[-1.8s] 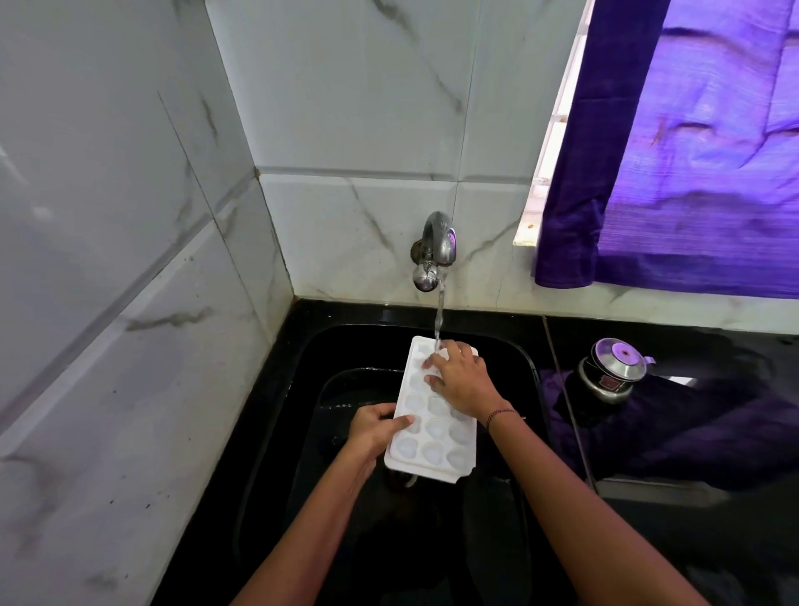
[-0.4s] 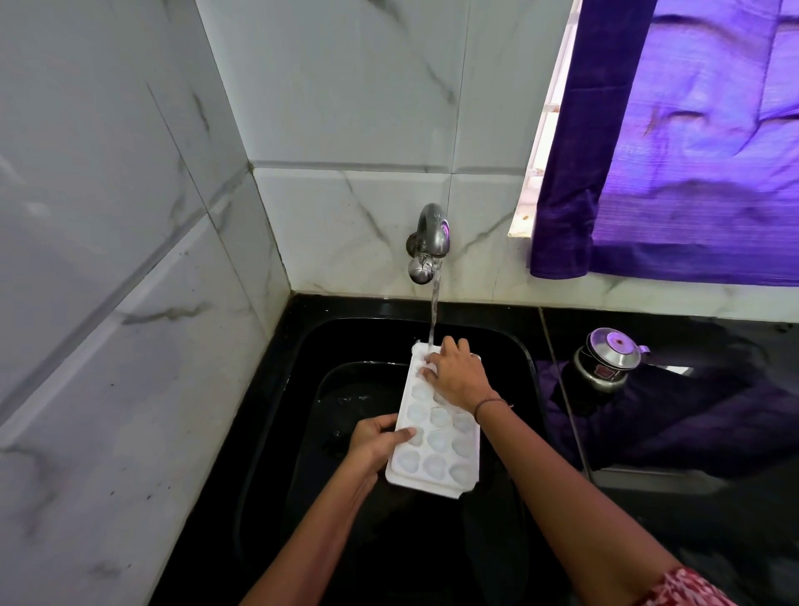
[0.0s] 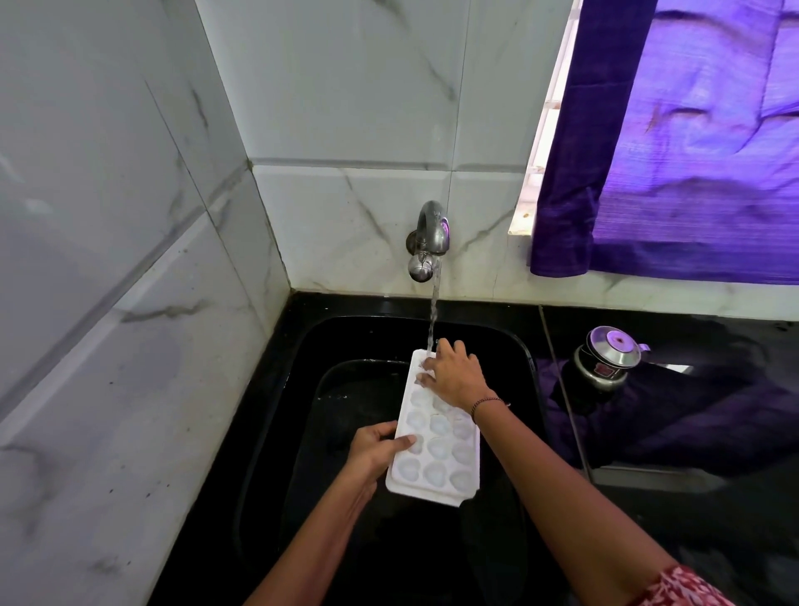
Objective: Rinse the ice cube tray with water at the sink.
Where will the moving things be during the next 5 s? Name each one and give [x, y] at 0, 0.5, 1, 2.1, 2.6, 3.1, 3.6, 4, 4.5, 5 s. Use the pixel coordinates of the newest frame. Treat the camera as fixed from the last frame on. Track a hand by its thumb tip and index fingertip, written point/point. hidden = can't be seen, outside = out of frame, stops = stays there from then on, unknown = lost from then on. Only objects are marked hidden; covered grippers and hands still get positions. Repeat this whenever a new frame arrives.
white ice cube tray: [438, 426] [437, 438] [427, 422] [417, 419] [410, 417] [418, 401] [434, 374] [427, 350] [420, 366] [416, 380]
left hand: [417, 442]/[415, 429] [416, 453]/[415, 439] [406, 440]/[404, 427] [394, 436]/[391, 423] [386, 438]/[383, 426] [388, 415]/[391, 410] [406, 383]/[406, 374] [401, 363]/[400, 354] [415, 334]/[420, 352] [429, 329]/[443, 332]
right hand: [417, 372]/[423, 359] [420, 383]/[425, 369] [428, 373]/[438, 361] [415, 370]/[434, 353] [424, 371]/[429, 362] [416, 352]/[424, 327] [409, 370]/[409, 334] [422, 427]/[406, 369] [425, 368]/[435, 349] [431, 362]/[445, 347]

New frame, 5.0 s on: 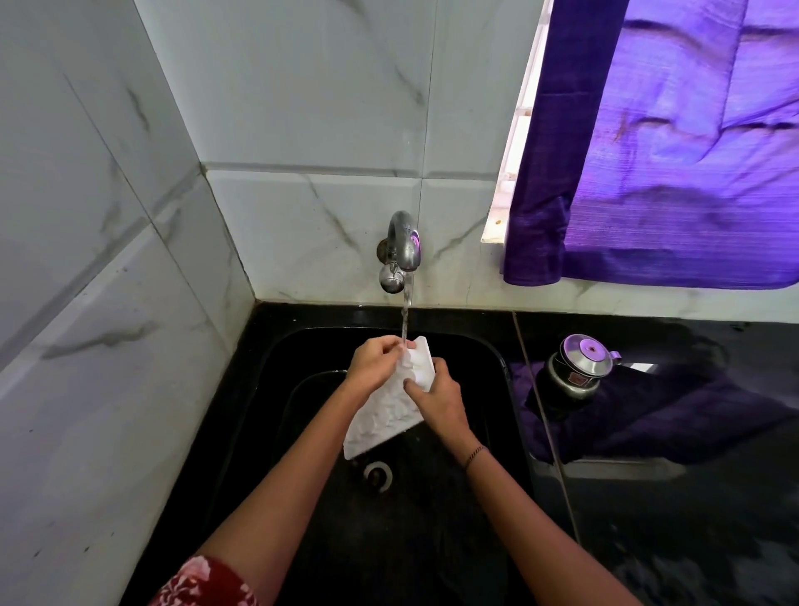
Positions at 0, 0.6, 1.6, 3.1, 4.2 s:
white ice cube tray: [390, 399] [383, 387] [399, 364] [395, 368] [379, 379]
left hand: [402, 344]/[416, 347] [336, 433]/[343, 425] [354, 413]/[357, 398] [354, 412]/[352, 397] [348, 425]/[347, 413]
right hand: [405, 379]/[419, 362] [410, 343]/[416, 329] [354, 431]/[350, 390] [400, 365]/[402, 354] [410, 373]/[417, 363]

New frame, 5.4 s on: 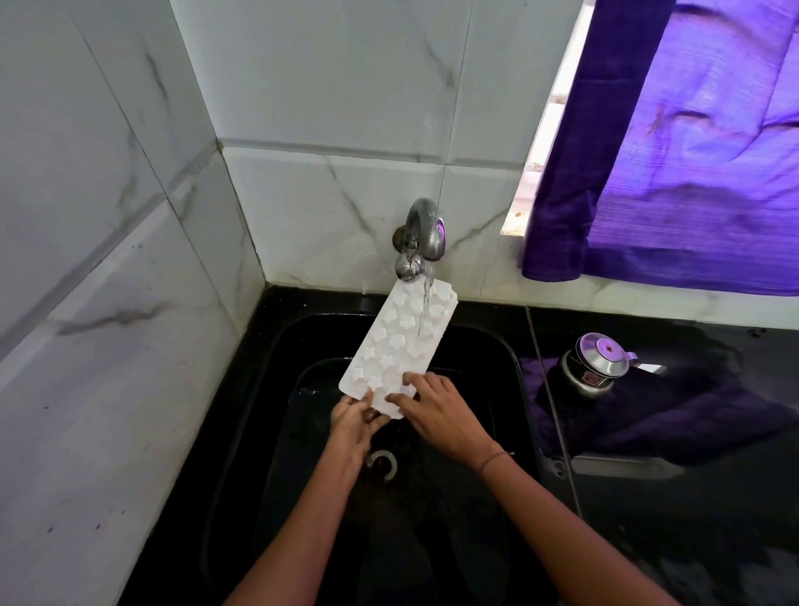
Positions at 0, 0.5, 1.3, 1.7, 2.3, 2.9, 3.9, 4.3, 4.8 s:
white ice cube tray: [399, 347] [384, 359] [398, 375] [390, 389] [399, 380] [402, 363] [414, 372] [427, 365] [360, 396]
left hand: [374, 392]/[375, 385] [356, 414]/[358, 402] [356, 421]/[357, 403] [349, 426]/[346, 409] [334, 410]/[344, 386] [345, 375]/[360, 371] [345, 376]/[355, 371] [345, 371]/[363, 367] [290, 405]/[299, 401]
right hand: [403, 411]/[392, 395] [423, 363]/[420, 354] [345, 421]/[331, 383] [426, 332]/[448, 317] [457, 361]/[468, 359] [462, 335]/[471, 317] [414, 394]/[415, 357] [354, 398]/[355, 369] [433, 285]/[443, 284]

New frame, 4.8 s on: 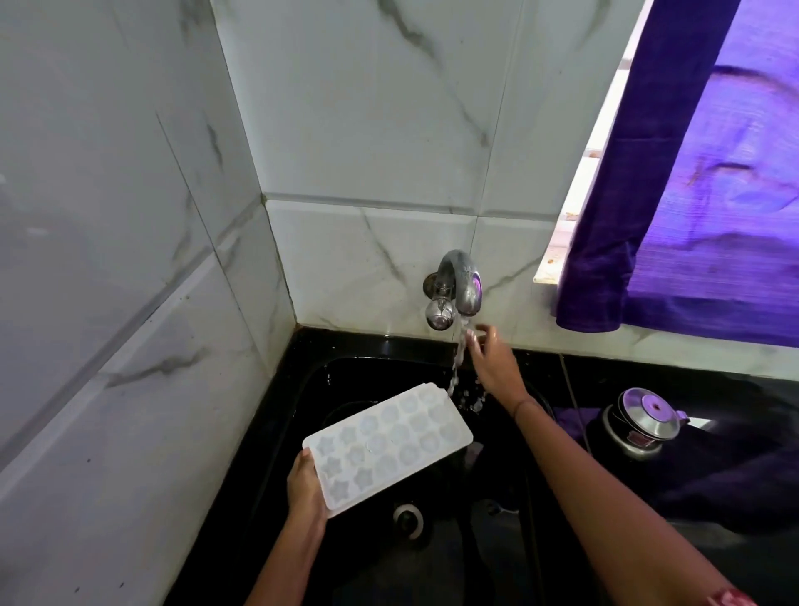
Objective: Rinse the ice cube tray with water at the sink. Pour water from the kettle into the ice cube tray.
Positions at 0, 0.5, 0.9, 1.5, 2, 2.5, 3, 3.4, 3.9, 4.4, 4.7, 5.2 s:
white ice cube tray: [387, 447] [409, 449] [401, 437] [415, 431] [424, 413] [429, 421] [511, 476] [615, 528] [665, 522] stops
left hand: [317, 455]/[326, 449] [339, 448]/[352, 448] [326, 429]/[340, 429] [342, 437]/[345, 418] [335, 420]/[342, 403] [339, 417]/[332, 407] [428, 454]/[420, 452] [525, 507]/[529, 511] [585, 499]/[592, 514] [571, 462]/[563, 463] [633, 406]/[612, 417] [642, 401]/[622, 406]
right hand: [465, 334]/[474, 332] [440, 308]/[439, 322] [476, 419]/[471, 420] [500, 429]/[499, 427] [532, 446]/[520, 440] [535, 457]/[529, 452] [609, 494]/[607, 477] [720, 532]/[703, 536] [760, 522]/[748, 540] [768, 478]/[751, 476] [682, 403]/[674, 410] [661, 401]/[678, 416]

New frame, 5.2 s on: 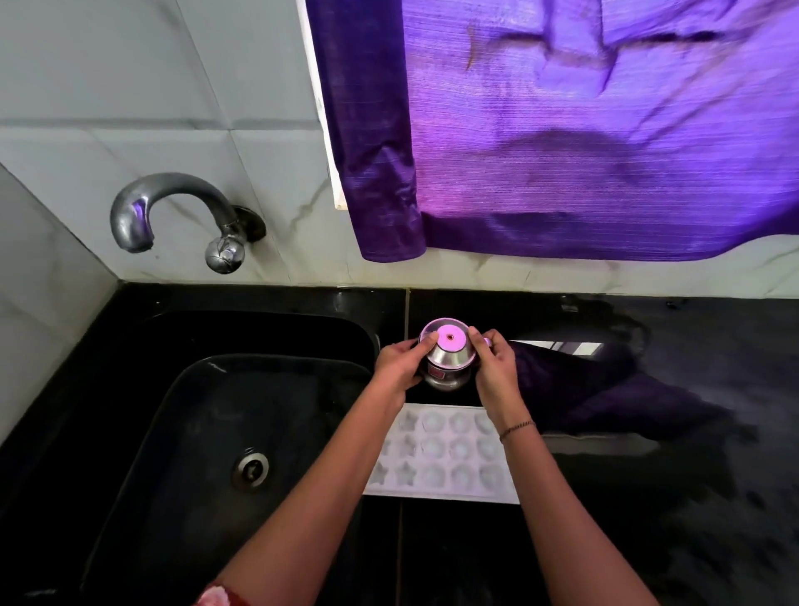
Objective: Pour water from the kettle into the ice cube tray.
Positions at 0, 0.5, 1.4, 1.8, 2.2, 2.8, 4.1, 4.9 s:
small steel kettle: [448, 354] [439, 362] [430, 401] [426, 400] [439, 397] [462, 408] [483, 413] [487, 416]
left hand: [438, 334]/[432, 340] [412, 347]/[414, 344] [362, 442]/[358, 437] [360, 442]/[357, 440] [362, 441]/[359, 439] [355, 436]/[354, 410] [360, 456]/[357, 410] [359, 457]/[356, 410]
right hand: [470, 331]/[480, 346] [464, 331]/[483, 354] [435, 365]/[463, 396] [428, 363]/[454, 393] [455, 363]/[481, 395] [473, 372]/[493, 401] [500, 377]/[522, 411] [499, 379]/[521, 415]

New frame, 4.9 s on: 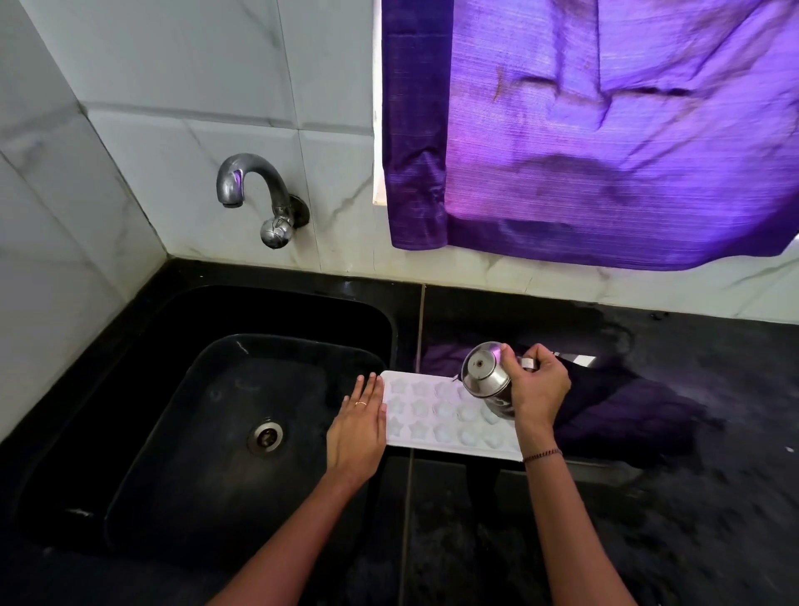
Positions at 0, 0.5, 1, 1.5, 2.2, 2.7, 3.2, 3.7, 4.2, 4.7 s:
small steel kettle: [493, 377] [502, 375] [518, 378] [518, 380] [533, 382] [539, 385] [535, 385] [543, 386] [565, 393] [563, 395]
right hand: [505, 344]/[523, 371] [521, 346]/[542, 372] [532, 347]/[548, 373] [530, 349]/[546, 376] [552, 353]/[565, 378] [555, 356]/[567, 381] [549, 355]/[561, 379] [561, 357]/[575, 383] [584, 364]/[596, 393] [576, 366]/[589, 392]

